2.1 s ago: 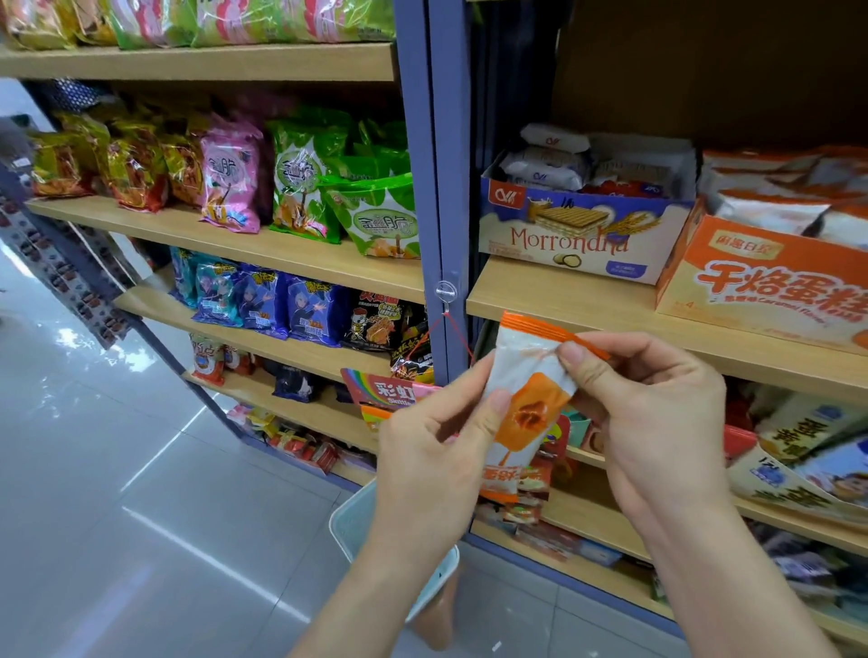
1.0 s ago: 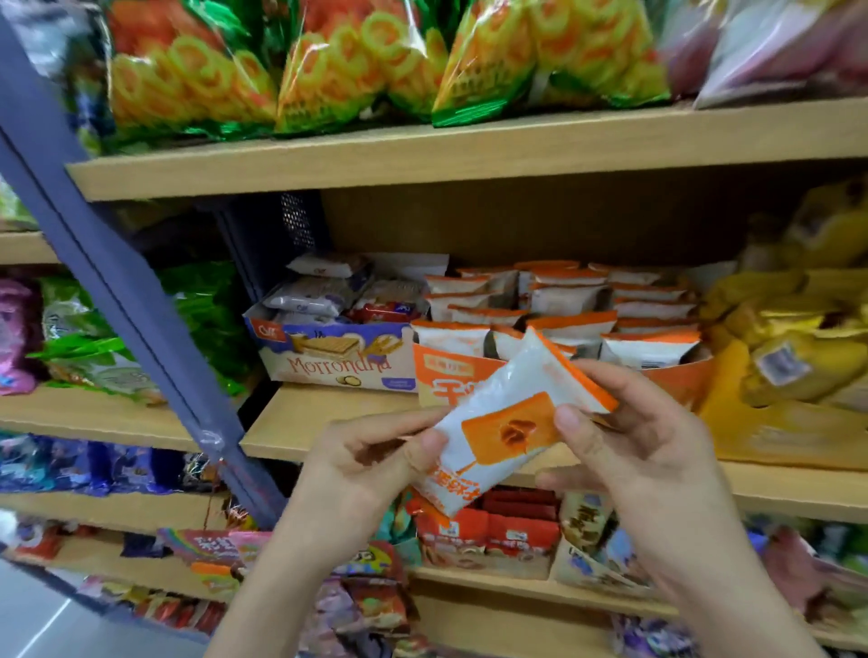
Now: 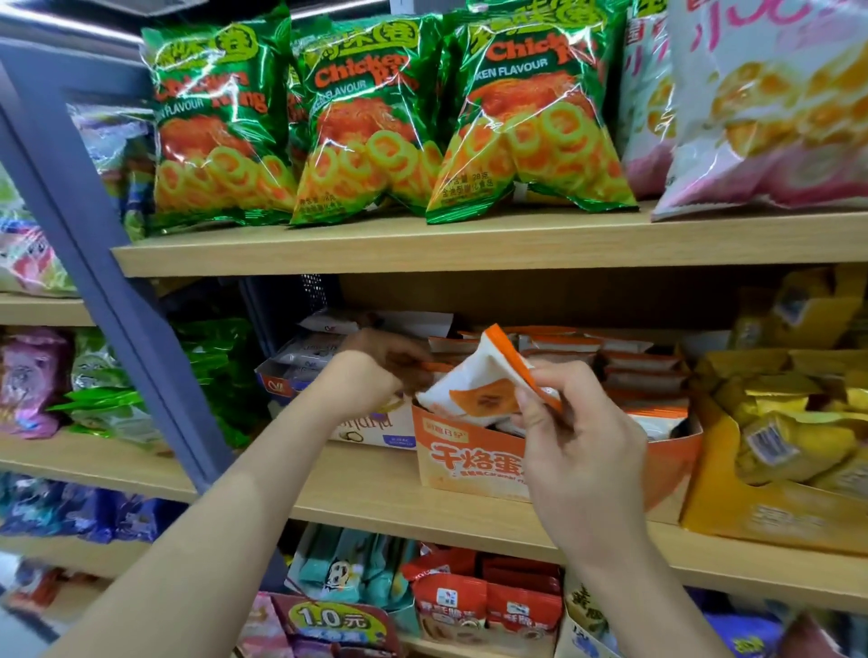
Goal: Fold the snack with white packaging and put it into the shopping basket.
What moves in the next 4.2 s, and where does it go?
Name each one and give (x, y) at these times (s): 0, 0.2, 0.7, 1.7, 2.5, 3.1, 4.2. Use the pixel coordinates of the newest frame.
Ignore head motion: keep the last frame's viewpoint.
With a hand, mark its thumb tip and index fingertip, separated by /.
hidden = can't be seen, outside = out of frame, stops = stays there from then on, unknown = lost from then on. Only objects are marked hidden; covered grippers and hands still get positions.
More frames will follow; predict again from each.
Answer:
white and orange snack packet: (486, 384) (463, 376) (436, 363) (422, 434) (447, 417) (464, 418) (434, 420)
white and orange snack packet: hidden hidden hidden (479, 395) (530, 416) (535, 432) outside
left hand: (414, 385)/(432, 368) (414, 362)/(434, 359) (427, 350)/(431, 322) (425, 436)/(427, 403) (468, 443)/(459, 396) (463, 404)/(465, 380) outside/(239, 602)
right hand: (521, 382)/(514, 378) (496, 369)/(494, 379) (496, 335)/(484, 311) (485, 388)/(481, 353) (525, 480)/(518, 450) (543, 503)/(544, 482) (254, 654)/(241, 622)

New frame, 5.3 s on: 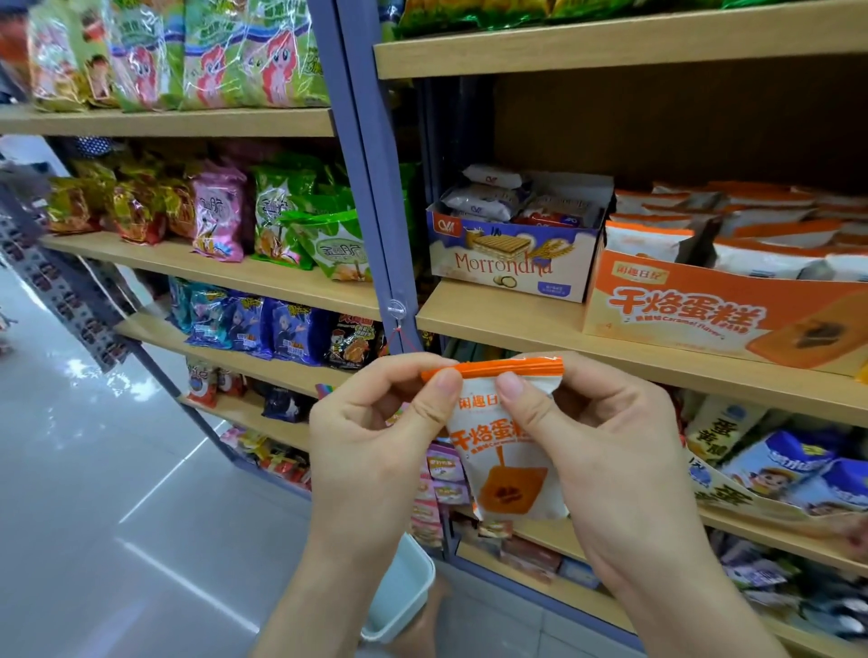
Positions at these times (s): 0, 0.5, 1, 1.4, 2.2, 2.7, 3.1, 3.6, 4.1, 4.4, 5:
white and orange snack packet: (505, 438) (485, 449) (461, 438) (468, 422) (429, 418) (426, 399) (434, 391) (435, 395) (446, 416) (456, 422) (461, 406)
left hand: (461, 378)/(466, 361) (461, 397)/(461, 395) (452, 386)/(445, 383) (464, 374)/(464, 357) (409, 387)/(425, 362) (383, 379)/(384, 377) (373, 387)/(390, 361) (369, 389)/(381, 375) (440, 397)/(445, 378) (458, 393)/(464, 362) (449, 366)/(450, 346)
right hand: (505, 374)/(488, 373) (498, 387)/(473, 378) (469, 395)/(450, 362) (473, 386)/(442, 365) (460, 395)/(433, 367) (447, 397)/(440, 363) (475, 377)/(465, 358) (481, 377)/(467, 340) (452, 384)/(449, 359) (460, 374)/(456, 357) (472, 370)/(473, 360)

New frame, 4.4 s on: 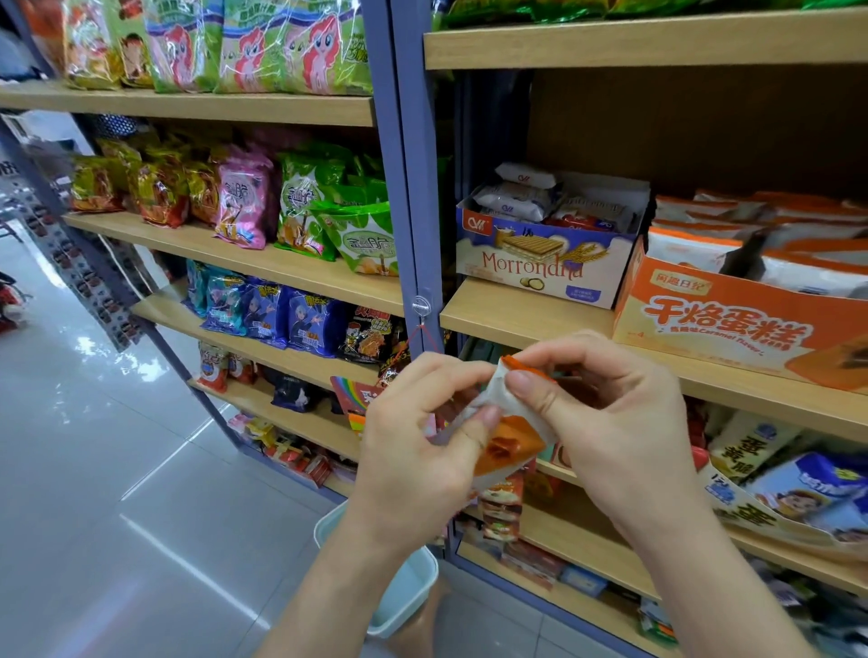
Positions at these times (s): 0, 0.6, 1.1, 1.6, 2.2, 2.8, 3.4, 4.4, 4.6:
white and orange snack packet: (499, 427) (507, 412) (496, 413) (507, 421) (490, 411) (495, 384) (534, 391) (682, 345) (779, 310)
left hand: (500, 398)/(509, 367) (495, 370)/(495, 349) (462, 364)/(466, 366) (478, 370)/(474, 366) (433, 337)/(442, 339) (416, 338)/(434, 342) (512, 397)/(514, 353) (584, 373)/(625, 316) (691, 348)/(713, 291)
right hand: (506, 379)/(505, 361) (522, 375)/(523, 365) (531, 371)/(510, 349) (512, 387)/(505, 384) (511, 404)/(487, 360) (566, 408)/(545, 370) (557, 406)/(548, 373) (744, 332)/(744, 281) outside

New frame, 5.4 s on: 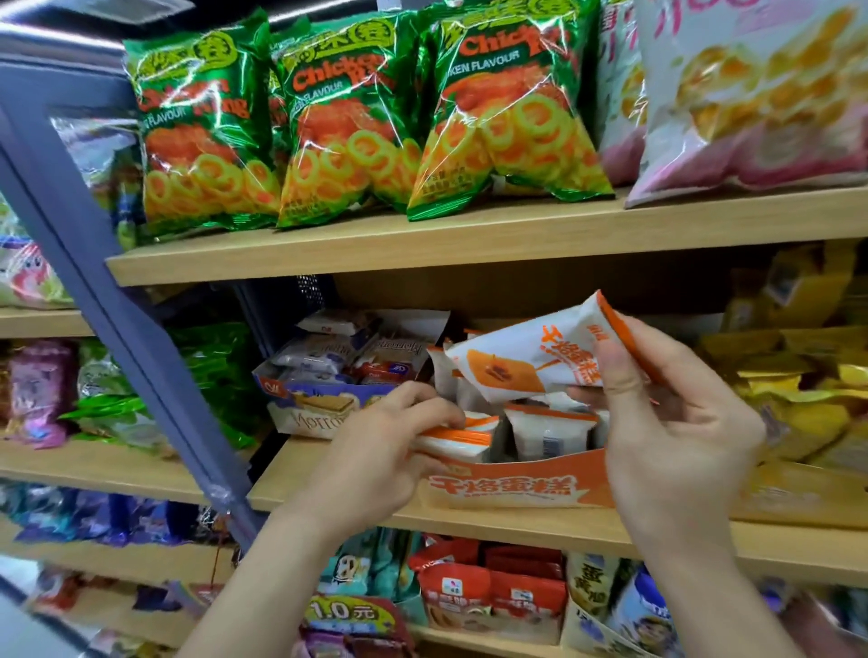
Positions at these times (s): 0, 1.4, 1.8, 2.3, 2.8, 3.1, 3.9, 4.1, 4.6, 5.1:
white and orange snack packet: (536, 353) (427, 397) (452, 411) hidden hidden hidden (429, 399) stops
white and orange snack packet: hidden (489, 403) (493, 380) (522, 403) (501, 445) (507, 492) outside outside outside outside
orange cardboard snack display box: (549, 475) (549, 475) (549, 475) (557, 489) (559, 480) (570, 469) stops
left hand: (447, 459)/(470, 422) (395, 387)/(413, 374) (425, 398)/(448, 404) (456, 413)/(482, 394) (460, 457)/(474, 423) (429, 451)/(443, 418) outside/(344, 600) outside/(305, 641) outside/(276, 646) outside
right hand: (604, 341)/(611, 300) (485, 395)/(471, 371) (502, 366)/(511, 337) (547, 467)/(554, 436) (518, 525)/(525, 506) (512, 594)/(530, 574) outside/(355, 616) outside/(353, 633) outside outside

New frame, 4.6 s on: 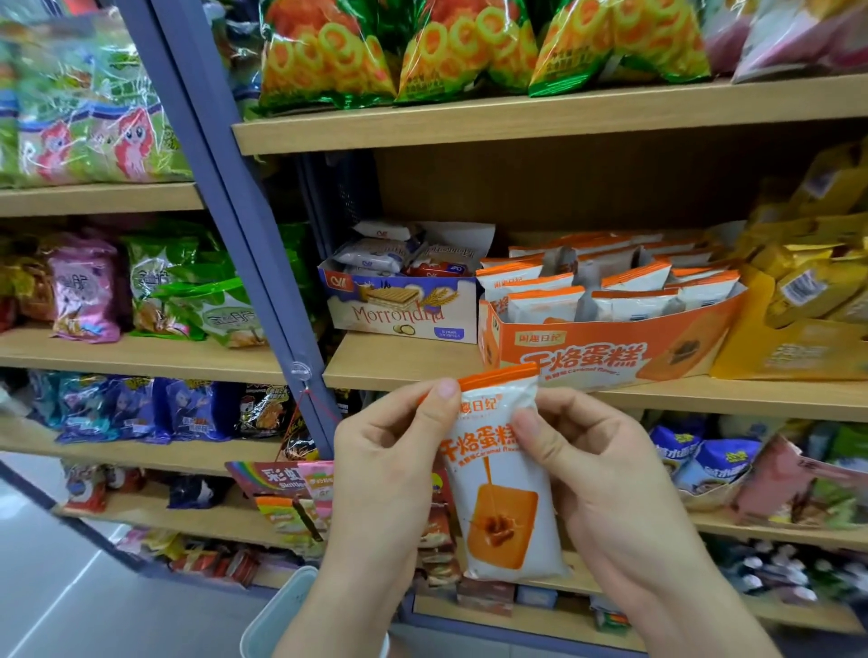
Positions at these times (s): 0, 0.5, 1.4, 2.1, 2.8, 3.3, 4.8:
white and orange snack packet: (498, 475) (490, 485) (612, 465) (617, 460) (589, 436) (602, 432) (627, 462)
left hand: (461, 387)/(485, 385) (476, 390)/(489, 390) (548, 372)/(549, 399) (544, 398)/(572, 412) (567, 435)/(542, 401) (503, 420)/(508, 412) (592, 422)/(602, 412)
right hand: (518, 424)/(497, 403) (496, 398)/(491, 387) (604, 447)/(560, 396) (651, 469)/(574, 402) (646, 425)/(588, 407) (672, 431)/(634, 395) (646, 448)/(626, 422)

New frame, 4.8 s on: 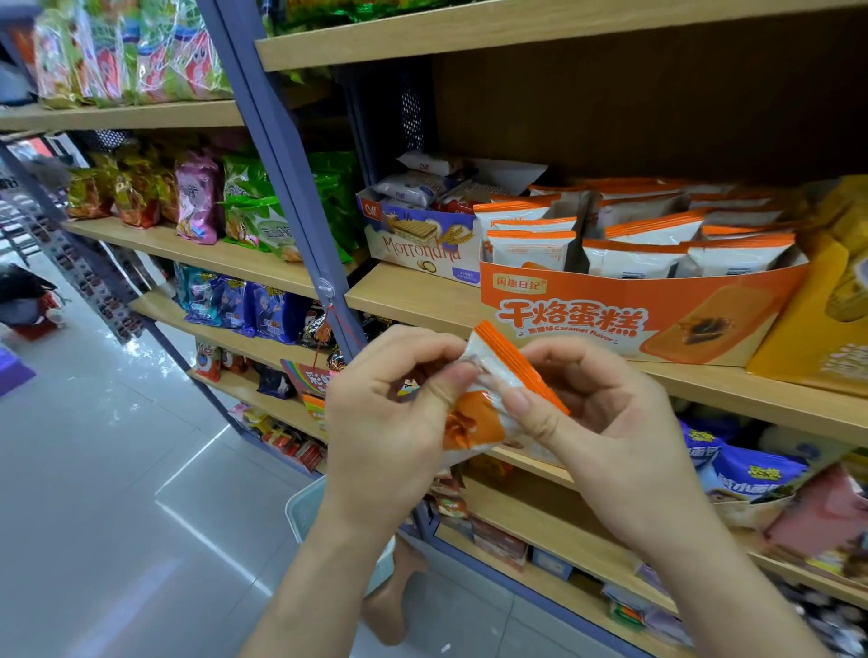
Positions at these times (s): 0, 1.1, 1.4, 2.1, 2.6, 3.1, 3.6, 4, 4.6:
white and orange snack packet: (488, 400) (493, 406) (486, 412) (488, 404) (501, 389) (531, 399) (559, 389) (564, 391) (553, 386)
left hand: (473, 357)/(480, 347) (466, 359)/(472, 328) (463, 376)/(467, 360) (483, 375)/(498, 326) (436, 333)/(440, 339) (494, 375)/(501, 358) (500, 368)/(500, 371) (532, 365)/(525, 366) (527, 357)/(546, 330)
right hand: (502, 388)/(502, 362) (500, 397)/(496, 322) (494, 404)/(486, 344) (508, 388)/(478, 359) (552, 389)/(535, 355) (560, 387)/(550, 371) (613, 360)/(586, 341) (591, 353)/(585, 318) (593, 335)/(562, 326)

